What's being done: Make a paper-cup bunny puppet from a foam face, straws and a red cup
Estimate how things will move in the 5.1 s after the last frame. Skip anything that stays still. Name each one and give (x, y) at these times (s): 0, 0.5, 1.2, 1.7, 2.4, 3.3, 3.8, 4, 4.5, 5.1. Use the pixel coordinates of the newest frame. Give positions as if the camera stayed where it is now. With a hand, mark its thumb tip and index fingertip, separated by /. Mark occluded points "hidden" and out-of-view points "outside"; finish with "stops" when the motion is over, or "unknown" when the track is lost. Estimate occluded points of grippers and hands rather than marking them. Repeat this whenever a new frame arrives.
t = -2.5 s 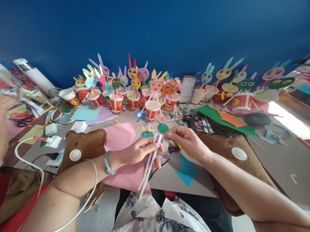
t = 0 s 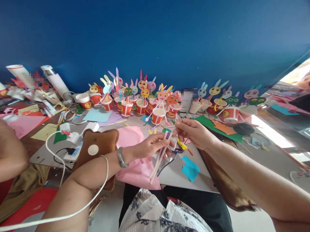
bundle of white and purple straws: (160, 155) (159, 155) (157, 153) (157, 151) (156, 151) (156, 153) (157, 153) (156, 153) stops
roll of clear tape: (172, 142) (171, 143) (169, 135) (168, 137) (166, 136) (174, 134) (173, 139) (173, 140) (173, 139) (173, 137)
left hand: (173, 140)/(173, 146) (171, 138)/(173, 144) (169, 134)/(173, 139) (168, 132)/(171, 135) (165, 130)/(168, 131) (170, 136)/(173, 141) (171, 140)/(174, 146) (171, 139)/(173, 145) (171, 137)/(173, 143) (170, 136)/(170, 141)
right hand: (174, 122)/(178, 129) (175, 124)/(177, 130) (168, 131)/(176, 136) (166, 140)/(168, 133) (166, 140)/(165, 137) (171, 129)/(172, 134) (169, 131)/(168, 135) (170, 133)/(168, 136) stops

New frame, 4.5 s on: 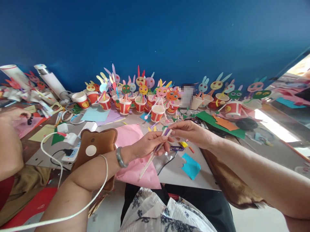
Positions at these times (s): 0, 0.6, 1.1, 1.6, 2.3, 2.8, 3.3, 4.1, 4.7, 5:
bundle of white and purple straws: (155, 151) (154, 151) (152, 150) (149, 148) (147, 149) (144, 153) (150, 151) (153, 148) (152, 150) (152, 151)
roll of clear tape: (172, 137) (172, 135) (170, 130) (170, 131) (181, 143) (159, 134) (153, 127) (160, 123) (158, 127) (158, 128)
left hand: (170, 136)/(173, 142) (169, 134)/(169, 140) (167, 133)/(169, 132) (163, 128)/(161, 133) (165, 132)/(161, 140) (170, 139)/(166, 139) (172, 138)/(169, 145) (167, 131)/(166, 135) stops
right hand: (169, 132)/(164, 134) (171, 132)/(166, 136) (167, 130)/(162, 123) (170, 130)/(172, 130) (178, 149)/(178, 138) (161, 135)/(155, 126) (160, 128)/(152, 121) (162, 120)/(164, 124) (161, 123)/(161, 129) (162, 124)/(161, 131)

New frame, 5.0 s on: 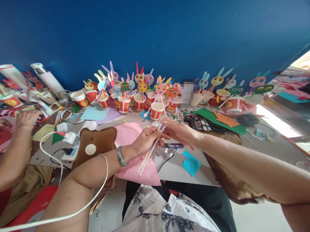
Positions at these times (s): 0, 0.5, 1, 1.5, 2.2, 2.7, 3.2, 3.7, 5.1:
bundle of white and purple straws: (151, 149) (151, 150) (150, 147) (149, 146) (148, 144) (147, 143) (149, 142) (149, 145) (150, 144)
roll of clear tape: (157, 126) (163, 130) (155, 124) (160, 124) (163, 126) (163, 127) (166, 131) stops
purple thread snips: (173, 146) (173, 146) (173, 146) (173, 146) (173, 146) (173, 146) (173, 146) (173, 146) (186, 144)
left hand: (166, 130)/(165, 135) (167, 131)/(166, 138) (165, 128)/(166, 132) (162, 126)/(159, 130) (161, 125)/(157, 126) (160, 124)/(156, 126) (163, 125)/(159, 126) (166, 129)/(160, 129) (165, 128)/(161, 129)
right hand: (161, 121)/(161, 129) (161, 123)/(164, 134) (162, 119)/(162, 125) (161, 125)/(166, 122) (164, 126)/(169, 125) (166, 130)/(169, 125) (170, 138)/(171, 134) (199, 138)/(201, 138) (188, 146)/(185, 145)

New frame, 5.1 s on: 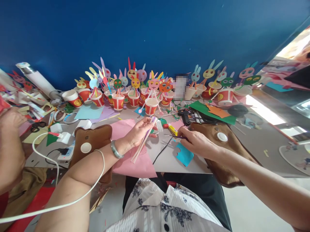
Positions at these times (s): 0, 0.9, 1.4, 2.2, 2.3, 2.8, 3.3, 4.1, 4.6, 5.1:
bundle of white and purple straws: (144, 139) (145, 139) (146, 139) (145, 143) (145, 143) (146, 144) (146, 142) (146, 143) (144, 146) (144, 148)
roll of clear tape: (158, 126) (158, 127) (157, 130) (159, 137) (159, 137) (159, 137) (159, 137) (160, 135) (162, 141) (157, 146)
purple thread snips: (177, 136) (176, 126) (172, 123) (171, 126) (171, 126) (171, 127) (189, 120) (173, 130) (174, 133) (176, 138)
left hand: (157, 122)/(155, 123) (157, 121)/(154, 123) (159, 124)/(157, 124) (162, 127)/(159, 127) (162, 128)/(160, 127) (162, 129)/(160, 129) (160, 125)/(157, 125) (161, 126)/(159, 126) (161, 128)/(159, 128) (160, 130)/(158, 130)
right hand: (181, 138)/(179, 137) (176, 127)/(177, 128) (170, 123)/(177, 125) (167, 128)/(177, 130) (167, 129)/(176, 131) (166, 131)/(177, 133) (173, 130)/(193, 127) (168, 130)/(168, 133) (169, 133)/(166, 132) (168, 139)/(164, 139)

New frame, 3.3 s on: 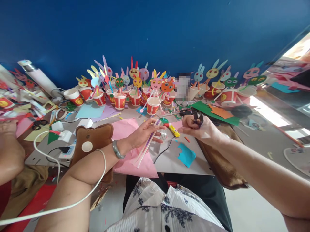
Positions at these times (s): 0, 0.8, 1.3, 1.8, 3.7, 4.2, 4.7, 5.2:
bundle of white and purple straws: (148, 142) (148, 143) (146, 146) (146, 148) (145, 148) (146, 146) (148, 143) (149, 141)
roll of clear tape: (160, 136) (163, 135) (165, 142) (160, 146) (235, 113) (246, 136) stops
purple thread snips: (193, 120) (176, 130) (177, 133) (180, 138) (248, 109) (264, 129) (182, 114) (165, 116)
left hand: (162, 125)/(159, 125) (163, 126)/(161, 126) (164, 128)/(161, 128) (163, 130)/(160, 130) (161, 130)/(158, 130) (163, 129)/(159, 129) (160, 123)/(155, 127) (159, 120)/(157, 124)
right hand: (176, 130)/(196, 128) (170, 130)/(170, 133) (171, 133)/(169, 132) (170, 139)/(167, 140) (239, 111)/(241, 115) (255, 132)/(265, 137) (173, 119)/(176, 121) (158, 118)/(161, 125)

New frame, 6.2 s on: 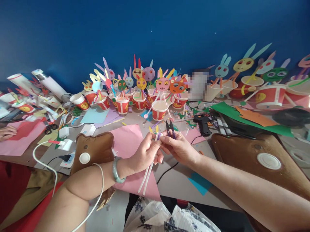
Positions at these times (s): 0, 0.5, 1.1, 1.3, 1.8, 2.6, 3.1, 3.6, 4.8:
bundle of white and purple straws: (151, 162) (151, 163) (148, 161) (145, 157) (144, 156) (142, 153) (144, 157) (146, 159) (147, 161)
purple thread snips: (170, 130) (171, 131) (171, 130) (173, 128) (169, 132) (168, 135) (168, 153) stops
left hand: (165, 138)/(161, 142) (164, 137)/(160, 142) (162, 134)/(159, 140) (156, 129)/(155, 136) (158, 132)/(157, 138) (149, 123)/(152, 130) (157, 127)/(157, 134) (160, 131)/(157, 137) (166, 138)/(160, 146)
right hand: (160, 136)/(163, 140) (161, 136)/(164, 141) (163, 133)/(161, 135) (164, 131)/(164, 128) (164, 132)/(165, 127) (168, 135)/(165, 135) (163, 138)/(163, 138) (168, 126)/(167, 129) (166, 130)/(165, 135)

